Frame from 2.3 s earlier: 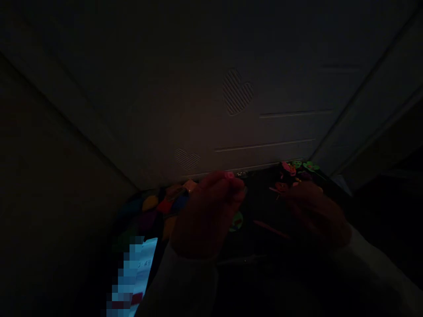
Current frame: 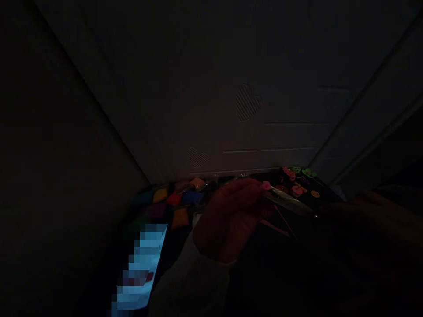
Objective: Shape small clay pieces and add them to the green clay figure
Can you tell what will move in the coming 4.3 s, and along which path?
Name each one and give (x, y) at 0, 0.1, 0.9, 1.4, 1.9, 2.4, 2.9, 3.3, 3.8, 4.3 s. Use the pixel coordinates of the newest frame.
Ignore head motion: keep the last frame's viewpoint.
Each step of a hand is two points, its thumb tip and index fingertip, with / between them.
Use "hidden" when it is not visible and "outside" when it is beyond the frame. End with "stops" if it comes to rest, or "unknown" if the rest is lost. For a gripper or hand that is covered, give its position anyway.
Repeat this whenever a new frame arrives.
metal scissors with dark handles: (315, 214) (315, 214) (315, 216) (314, 215) (314, 215) (314, 213) (312, 220) (278, 248) (279, 243) (283, 246)
small pink clay piece: (266, 186) (266, 186) (267, 189) (266, 189) (265, 188) (264, 188) (266, 192) (245, 235) (247, 236) (248, 237)
tiny pink clay offcut: hidden hidden hidden hidden hidden hidden (231, 192) (223, 226) hidden hidden
left hand: (254, 185)/(260, 185) (256, 187)/(261, 186) (257, 191)/(260, 191) (256, 189)/(261, 192) (256, 190)/(259, 190) (255, 189)/(260, 190) (225, 196)/(221, 186) (218, 231)/(220, 224) (222, 228)/(225, 227) (220, 234)/(219, 235)
right hand: (347, 240)/(323, 211) (347, 241)/(323, 210) (346, 242)/(322, 211) (346, 242)/(322, 211) (346, 240)/(323, 210) (347, 234)/(325, 209) (345, 237)/(327, 215) (299, 253)/(287, 241) (296, 251)/(285, 241) (302, 254)/(289, 241)

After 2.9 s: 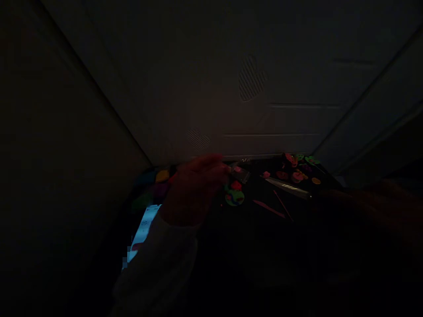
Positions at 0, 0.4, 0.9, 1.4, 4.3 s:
metal scissors with dark handles: (309, 195) (274, 225) (274, 227) (278, 228) hidden
small pink clay piece: (266, 174) (242, 215) (244, 217) (245, 218) (230, 220)
tiny pink clay offcut: (229, 169) (222, 207) hidden hidden hidden
left hand: (223, 173)/(219, 163) (216, 211)/(219, 205) (221, 209)/(224, 209) (219, 214)/(218, 215) (232, 223)/(231, 223)
right hand: (341, 217)/(325, 196) (293, 233)/(282, 222) (290, 231)/(281, 223) (296, 234)/(285, 222) unknown

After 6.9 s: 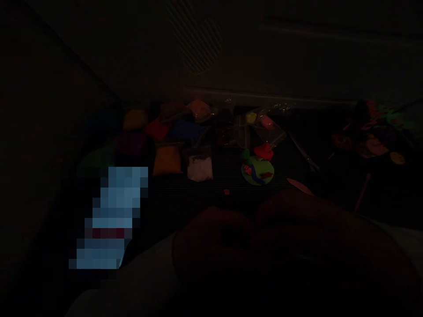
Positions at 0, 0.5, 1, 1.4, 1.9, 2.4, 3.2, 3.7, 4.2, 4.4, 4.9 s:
small pink clay piece: hidden hidden hidden (259, 209) (259, 209) (257, 208) (257, 183) (255, 181) stops
left hand: (261, 266)/(266, 250) (258, 251)/(259, 240) (251, 214)/(253, 208) (250, 216)/(256, 210) (251, 217)/(256, 211) (244, 212)/(248, 197) (250, 198)/(253, 184) stops
right hand: (280, 268)/(255, 249) (285, 245)/(268, 235) (272, 219)/(268, 213) (266, 216)/(262, 212) (263, 217)/(260, 213) (267, 213)/(264, 209) (264, 186)/(263, 181) (263, 186)/(262, 182) stops

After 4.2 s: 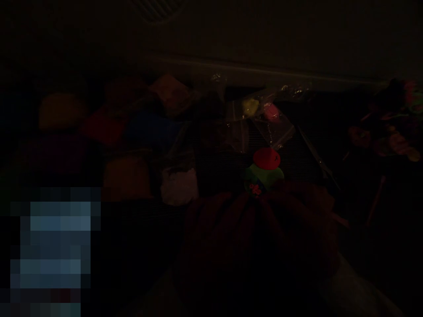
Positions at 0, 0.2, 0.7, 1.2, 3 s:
thin pink sculpting stick: (375, 200) (375, 200) (375, 200) (375, 200) (306, 235)
right hand: (265, 205)/(265, 198) (266, 203)/(265, 197) (264, 203)/(267, 198) (316, 221)/(320, 209) (298, 238)/(291, 233)

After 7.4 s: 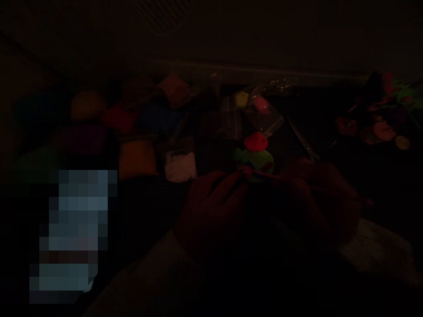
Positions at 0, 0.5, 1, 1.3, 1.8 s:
thin pink sculpting stick: (307, 187) (301, 175) (301, 169) (298, 168) (297, 169)
left hand: (240, 205)/(250, 184) (241, 204)/(250, 183) (240, 202)/(245, 181) (238, 198)/(242, 176) (240, 198)/(245, 174)
right hand: (286, 187)/(281, 180) (279, 176)/(274, 170) (280, 170)/(276, 165) stops

